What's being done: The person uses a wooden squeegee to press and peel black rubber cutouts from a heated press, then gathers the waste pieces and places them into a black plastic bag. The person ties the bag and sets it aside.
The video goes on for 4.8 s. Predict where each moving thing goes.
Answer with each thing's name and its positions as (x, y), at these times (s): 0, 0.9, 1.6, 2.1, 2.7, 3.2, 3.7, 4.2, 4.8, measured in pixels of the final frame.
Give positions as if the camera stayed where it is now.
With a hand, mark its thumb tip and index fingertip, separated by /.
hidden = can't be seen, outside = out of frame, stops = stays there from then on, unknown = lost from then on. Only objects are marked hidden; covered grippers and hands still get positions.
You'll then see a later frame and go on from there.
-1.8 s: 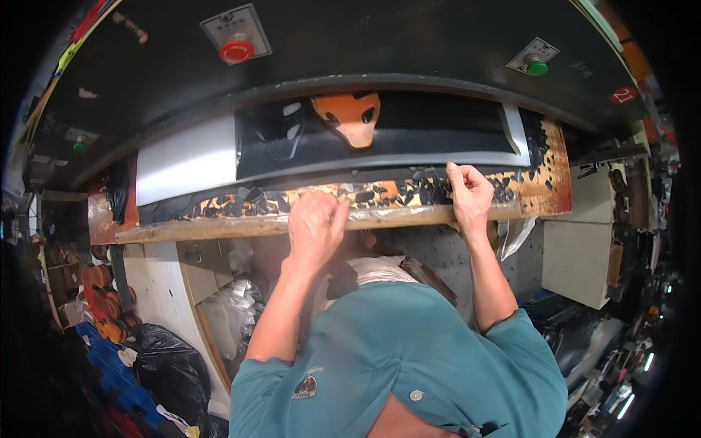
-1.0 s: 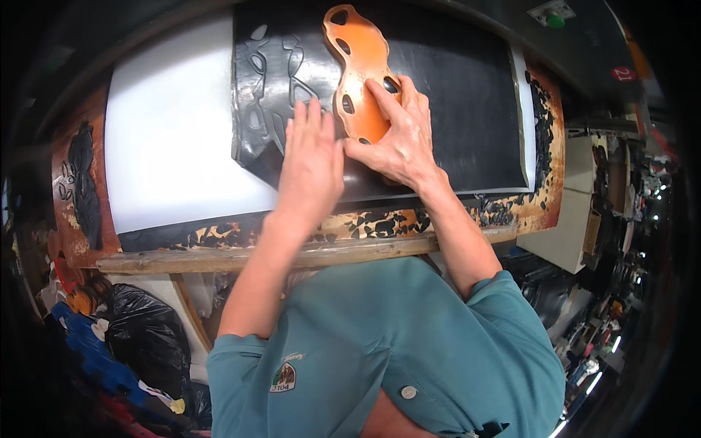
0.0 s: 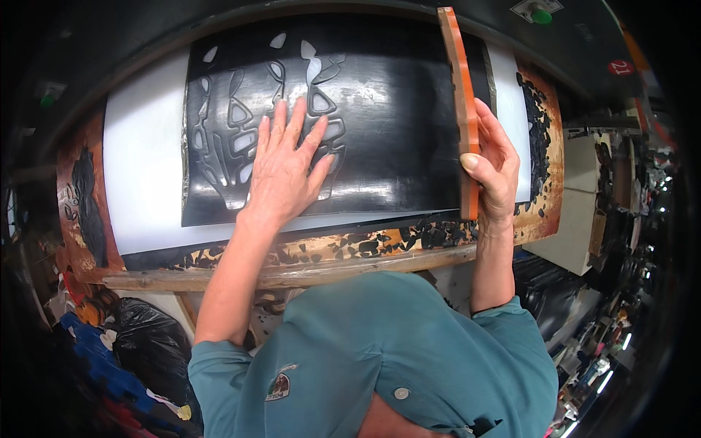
orange cutting die: (462, 109) (375, 88) (375, 96) (364, 108) (357, 127) stops
black rubber sheet: (345, 126) (325, 132) stops
wooden sliding press tray with white board: (329, 250) (329, 250) (329, 250) (337, 250) (336, 241) (362, 224) (351, 217) (348, 211) (344, 235)
left hand: (330, 157)/(325, 114) (310, 124)/(305, 90) (306, 142)/(297, 116) (335, 252)/(328, 256) (331, 247)/(324, 252) (316, 239)/(308, 248) (317, 237)/(307, 247) (317, 239)/(305, 251) (345, 241)/(331, 249)
right hand: (463, 157)/(470, 102) (358, 151)/(381, 101) (374, 192)/(365, 176) (362, 170)/(368, 155) (460, 194)/(458, 220) (561, 166)/(551, 167) (449, 207)/(449, 209) (447, 211)/(452, 222) (410, 178)/(440, 143)

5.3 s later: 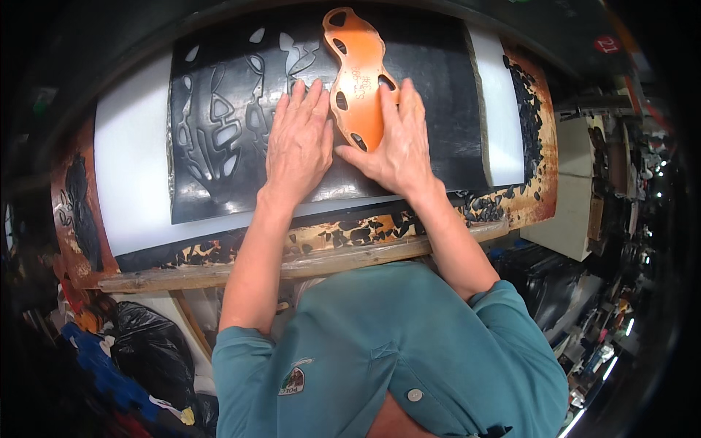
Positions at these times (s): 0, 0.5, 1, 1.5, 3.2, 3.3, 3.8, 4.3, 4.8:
orange cutting die: (359, 77) (382, 81) (433, 95) (540, 129) (461, 111) (452, 109) (426, 90) (422, 104) (414, 104)
left hand: (323, 124)/(324, 93) (349, 126)/(338, 91) (350, 147)/(346, 111) (343, 147)/(342, 112) (352, 112)/(352, 83) stops
right hand: (346, 148)/(386, 89) (396, 139)/(399, 82) (470, 156)/(452, 96) (573, 182)/(536, 118) (452, 175)/(484, 125) (441, 174)/(473, 122) (411, 152)/(441, 99) (463, 118)/(461, 98) (466, 106)/(467, 99)

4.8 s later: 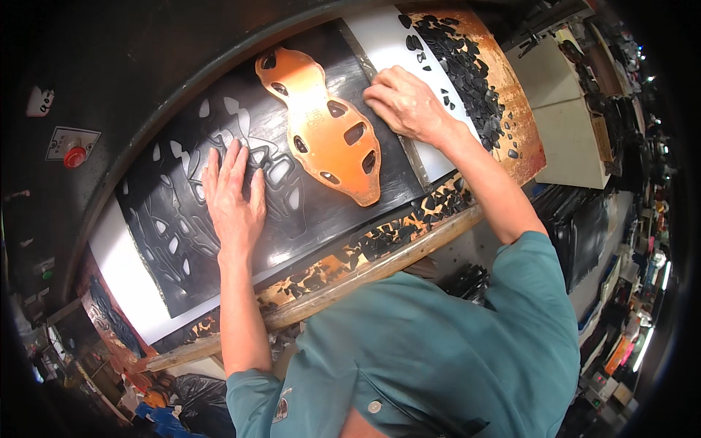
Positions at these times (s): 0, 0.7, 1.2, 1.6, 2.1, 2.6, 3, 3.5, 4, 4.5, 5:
orange cutting die: (324, 127) (328, 105) (335, 115) (354, 148) (354, 148) (354, 148) (354, 148) (324, 87) (334, 85) (376, 78) (379, 85)
black rubber sheet: (263, 175) (268, 170) (266, 177) (266, 177) (266, 177) (266, 177) (266, 177) (266, 177) (264, 159) (260, 178) (259, 183)
wooden sliding press tray with white board: (329, 268) (329, 268) (329, 268) (338, 253) (339, 249) (332, 241) (320, 257) (306, 277) (330, 273) stops
right hand: (379, 99)/(377, 91) (347, 163)/(349, 107) (354, 154)/(373, 102) (419, 97)/(421, 103) (404, 199)/(407, 198) (399, 200)/(402, 198) (413, 192)/(413, 195) (344, 146)/(364, 80) (363, 127)/(362, 75) (402, 103)/(377, 78) (400, 104)/(371, 90)

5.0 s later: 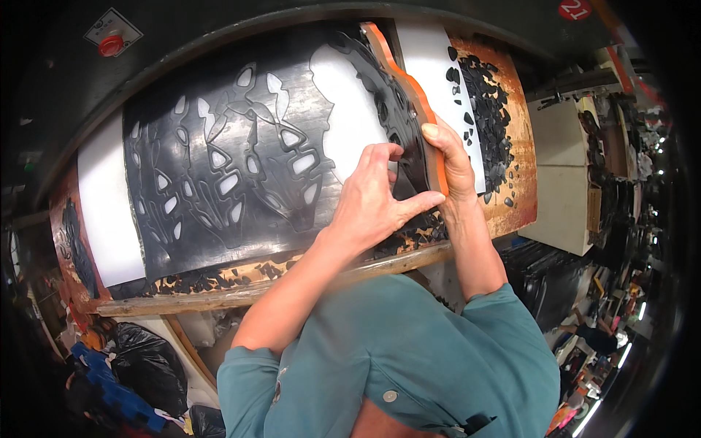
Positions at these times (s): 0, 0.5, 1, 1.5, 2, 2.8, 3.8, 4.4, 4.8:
orange cutting die: (414, 105) (414, 108) (416, 111) (434, 116) (495, 121) (448, 117) (444, 135) stops
black perforated rubber cutouts: (392, 109) (391, 110) (394, 115) (328, 118) (308, 125) (330, 140) (344, 140) (338, 142) (337, 141)
left hand: (432, 196)/(397, 156) (434, 203)/(398, 160) (419, 204)/(403, 161) (307, 154)/(311, 149) (282, 158)/(291, 155) (307, 166)/(313, 167) (356, 207)/(367, 190) (324, 195)/(339, 182) (337, 193)/(346, 185)
right hand: (427, 128)/(402, 106) (424, 129)/(401, 110) (427, 125)/(404, 104) (446, 134)/(425, 107) (526, 143)/(491, 95) (431, 164)/(464, 135) (353, 226)/(357, 168) (346, 194)/(348, 172) (349, 184)/(345, 176)

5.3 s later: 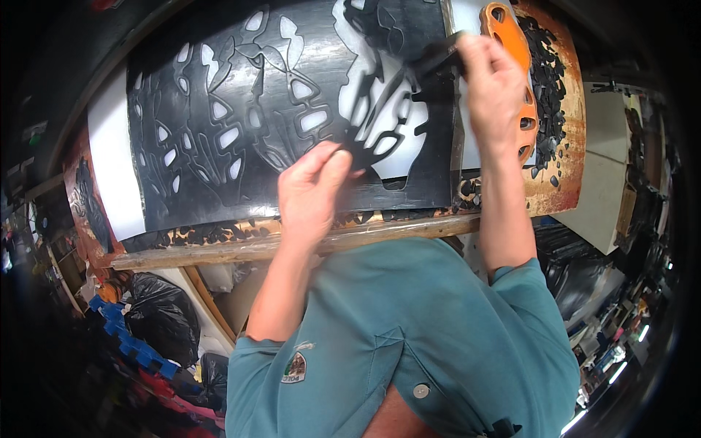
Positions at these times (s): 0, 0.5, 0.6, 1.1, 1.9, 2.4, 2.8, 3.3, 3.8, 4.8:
black rubber sheet: (285, 115) (285, 115) (285, 115) (285, 115) (204, 145) (186, 153) (179, 168) stops
black perforated rubber cutouts: (370, 109) (216, 150) (197, 152) (240, 148) (154, 166) (138, 192) (162, 162) (150, 155) (147, 152) (157, 147)
black rubber scrap strip: (422, 53) (458, 2) (455, 2) (430, 18) stops
left hand: (337, 155)/(346, 143) (174, 203)/(184, 191) (156, 217)/(165, 208) (293, 202)/(292, 177) (171, 215)/(177, 222) (174, 215)/(178, 217) (156, 229)/(157, 218) (160, 169)/(159, 167) (146, 165)/(164, 165) (152, 153)/(154, 153)
right hand: (462, 39)/(454, 47) (528, 13)/(521, 19) (528, 11)/(524, 16) (304, 197)/(256, 160) (173, 186)/(148, 188) (154, 189)/(127, 188) (158, 163)/(169, 163) (152, 149)/(161, 163) (151, 147)/(161, 161) (160, 141)/(158, 140)

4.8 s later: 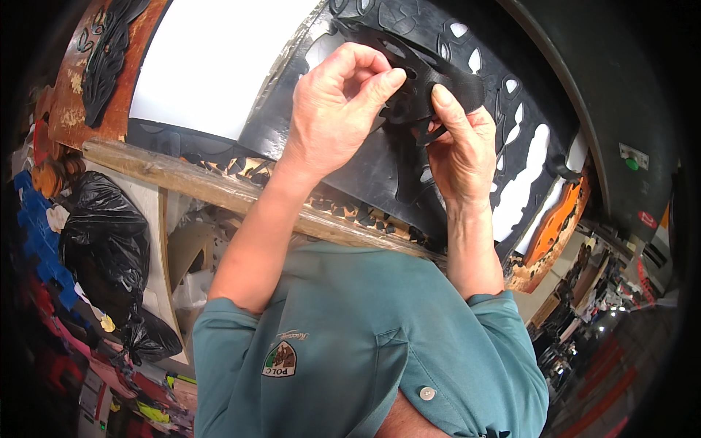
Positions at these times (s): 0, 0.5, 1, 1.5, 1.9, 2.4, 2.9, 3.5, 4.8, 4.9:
black perforated rubber cutouts: (416, 82) (406, 71) (538, 69) (605, 151) (456, 98) (476, 106) (449, 109) (534, 107) (470, 116) (468, 119)
black rubber scrap strip: hidden hidden (293, 29) (289, 19) (283, 51) stops
left hand: (400, 76)/(386, 73) (409, 93)/(373, 86) (260, 59)/(281, 82) (221, 55)/(252, 71) (365, 144)/(368, 135) (404, 138)/(393, 131) (403, 162)/(403, 151) (343, 196)/(353, 200) (376, 216)/(376, 228) (429, 178)/(408, 168)
right hand: (444, 92)/(426, 79) (428, 82)/(412, 83) (583, 113)/(580, 106) (626, 171)/(623, 155) (427, 145)/(430, 123) (517, 128)/(528, 104) (411, 186)/(429, 149) (518, 125)/(530, 101) (517, 136)/(494, 127) (508, 136)/(479, 129)

